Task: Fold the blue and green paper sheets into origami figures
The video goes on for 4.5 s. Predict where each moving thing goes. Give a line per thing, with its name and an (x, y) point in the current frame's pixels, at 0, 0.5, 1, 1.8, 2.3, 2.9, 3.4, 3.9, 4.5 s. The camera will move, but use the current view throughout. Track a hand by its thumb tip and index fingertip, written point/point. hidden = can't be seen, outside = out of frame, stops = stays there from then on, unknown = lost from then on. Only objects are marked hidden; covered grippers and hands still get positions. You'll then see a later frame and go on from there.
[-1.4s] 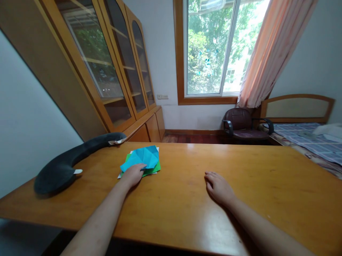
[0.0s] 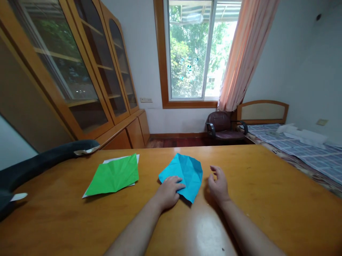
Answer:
left hand: (176, 195)/(186, 188) (179, 198)/(187, 191) (173, 191)/(180, 182) (166, 184)/(173, 181) (170, 177)/(171, 179) (170, 177)/(169, 179) (170, 176)/(172, 173) (174, 180)/(174, 175) (187, 182)/(188, 178)
right hand: (211, 175)/(209, 167) (190, 184)/(185, 182) (199, 182)/(191, 178) (207, 184)/(198, 175) (204, 179)/(200, 177) (205, 173)/(202, 169) (205, 177)/(200, 168) (195, 180)/(189, 173) (189, 182)/(184, 177)

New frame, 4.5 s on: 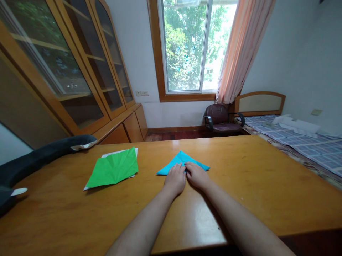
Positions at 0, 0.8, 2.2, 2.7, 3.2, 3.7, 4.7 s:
blue origami paper sheet: (182, 162) (181, 163) (183, 163) (191, 171) (191, 171) (189, 170) (181, 163)
left hand: (185, 172)/(186, 168) (182, 177)/(176, 165) (181, 176)/(174, 165) (185, 178)/(185, 172) (184, 178)/(184, 169) (184, 178)/(184, 169) (180, 176)/(183, 175)
right hand: (188, 172)/(182, 167) (188, 171)/(183, 164) (195, 169)/(200, 161) (187, 174)/(184, 171) (185, 176)/(186, 165) (186, 174)/(192, 163) (186, 176)/(181, 174)

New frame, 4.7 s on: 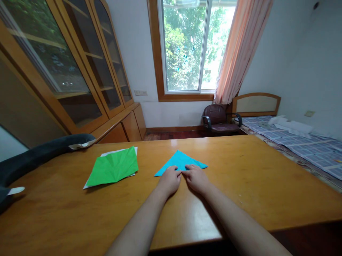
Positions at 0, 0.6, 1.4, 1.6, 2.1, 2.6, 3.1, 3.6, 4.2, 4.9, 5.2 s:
blue origami paper sheet: (180, 162) (179, 164) (181, 163) (177, 154) (174, 157) (182, 161) (180, 167) (181, 169) (181, 167) (180, 161) (180, 161)
left hand: (180, 175)/(182, 174) (165, 179)/(167, 178) (169, 172)/(166, 159) (166, 167)/(165, 158) (179, 173)/(178, 173) (186, 184)/(187, 185) (173, 169)/(175, 165) (177, 182)/(176, 167) (168, 179)/(175, 167) (167, 165)/(167, 161) (167, 164)/(165, 159)
right hand: (185, 175)/(180, 173) (198, 172)/(194, 174) (202, 167)/(196, 158) (202, 166)/(198, 155) (186, 174)/(179, 166) (188, 172)/(184, 172) (187, 175)/(184, 173) (191, 175)/(185, 173) (195, 167)/(191, 165) (204, 169)/(195, 162) (198, 166)/(195, 161)

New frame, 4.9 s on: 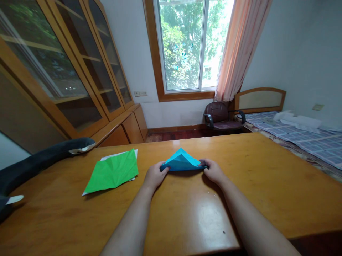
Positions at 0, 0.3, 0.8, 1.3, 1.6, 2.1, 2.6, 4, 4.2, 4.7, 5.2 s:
left hand: (169, 167)/(169, 163) (169, 166)/(167, 161) (170, 168)/(167, 159) (174, 169)/(174, 166) (184, 173)/(185, 171) (187, 173)/(186, 165) (186, 172)/(183, 163) (159, 175)/(157, 165) (162, 165)/(162, 158) (190, 180)/(189, 170) (189, 179)/(187, 169)
right hand: (207, 171)/(198, 163) (201, 168)/(197, 162) (203, 167)/(199, 161) (201, 168)/(197, 168) (190, 171)/(189, 173) (188, 172)/(184, 166) (188, 172)/(185, 163) unknown

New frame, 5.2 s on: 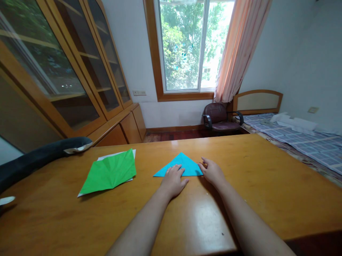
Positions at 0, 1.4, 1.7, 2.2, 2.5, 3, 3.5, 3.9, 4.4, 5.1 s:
blue origami paper sheet: (182, 166) (182, 167) (182, 167) (182, 167) (183, 167) (185, 175) stops
left hand: (187, 180)/(185, 170) (188, 180)/(186, 172) (188, 182)/(185, 177) (188, 177)/(185, 180) (188, 175)/(186, 180) (189, 179)/(187, 179) (186, 177)/(187, 172) (186, 176)/(185, 166) (188, 179)/(186, 165) (193, 187)/(188, 168)
right hand: (199, 164)/(201, 158) (203, 173)/(197, 171) (200, 170)/(199, 170) (198, 171)/(194, 164) (196, 168)/(194, 160) (195, 170)/(191, 167) (194, 170)/(190, 169) (189, 173)/(189, 170) (187, 177)/(187, 165) (192, 175)/(190, 165)

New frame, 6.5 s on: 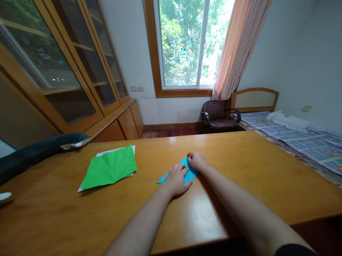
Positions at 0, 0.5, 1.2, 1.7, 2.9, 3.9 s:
left hand: (192, 182)/(190, 171) (191, 186)/(190, 171) (186, 181)/(186, 181) (184, 179)/(187, 173) (186, 182)/(189, 175) (188, 183)/(189, 178)
right hand: (189, 158)/(187, 157) (188, 158)/(187, 157) (190, 166)/(189, 168) (192, 173)/(187, 167) unknown

